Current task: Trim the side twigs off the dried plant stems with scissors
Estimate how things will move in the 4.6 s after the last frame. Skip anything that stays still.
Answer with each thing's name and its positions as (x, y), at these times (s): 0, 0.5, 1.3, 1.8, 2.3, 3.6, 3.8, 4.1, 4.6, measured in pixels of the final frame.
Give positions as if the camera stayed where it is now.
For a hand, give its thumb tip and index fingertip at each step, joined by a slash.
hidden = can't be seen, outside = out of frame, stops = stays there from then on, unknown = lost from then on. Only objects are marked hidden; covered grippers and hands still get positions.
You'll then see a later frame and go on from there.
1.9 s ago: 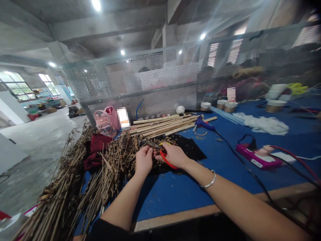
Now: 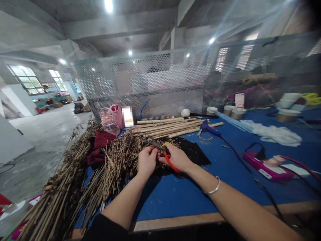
left hand: (158, 148)/(160, 149) (159, 149)/(162, 151) (158, 149)/(161, 151) (158, 149)/(161, 150) (158, 149)/(160, 151) (156, 146)/(154, 145) stops

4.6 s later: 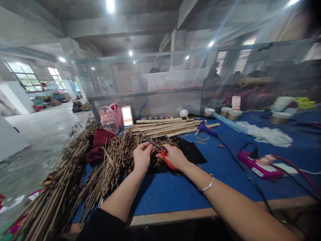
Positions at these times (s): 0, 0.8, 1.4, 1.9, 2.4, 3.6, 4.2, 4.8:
red and yellow handled scissors: (161, 149) (162, 150) (179, 136) (175, 137) (172, 141) stops
dried plant stem with twigs: hidden hidden hidden hidden (138, 142) (143, 143) (145, 139) (160, 149)
left hand: (154, 144)/(153, 142) (152, 144)/(146, 143) (168, 157)/(168, 154) (158, 149)/(160, 146) (140, 145)/(140, 146) (143, 146)/(142, 148) (143, 137)/(143, 140) (161, 148)/(163, 146)
right hand: (157, 155)/(164, 154) (157, 156)/(163, 153) (173, 136)/(177, 142) (170, 139)/(173, 144) (167, 143)/(172, 147) (166, 144)/(171, 147) (166, 144)/(170, 147) (161, 148)/(166, 147)

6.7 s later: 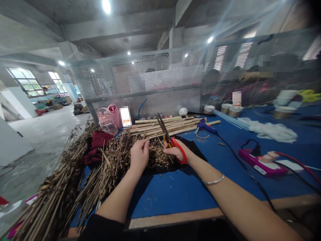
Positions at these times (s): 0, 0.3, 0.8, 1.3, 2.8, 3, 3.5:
red and yellow handled scissors: (170, 139) (162, 147) stops
dried plant stem with twigs: (166, 149) (158, 154) (159, 154) (160, 155) (158, 152) stops
left hand: (150, 143)/(151, 141) (156, 144)/(157, 143) (159, 146)/(160, 146) (160, 147)/(162, 146) (157, 147)/(158, 148) (156, 147)/(157, 147) (156, 146)/(159, 149)
right hand: (163, 151)/(166, 147) (159, 159)/(162, 155) (158, 155)/(162, 149) stops

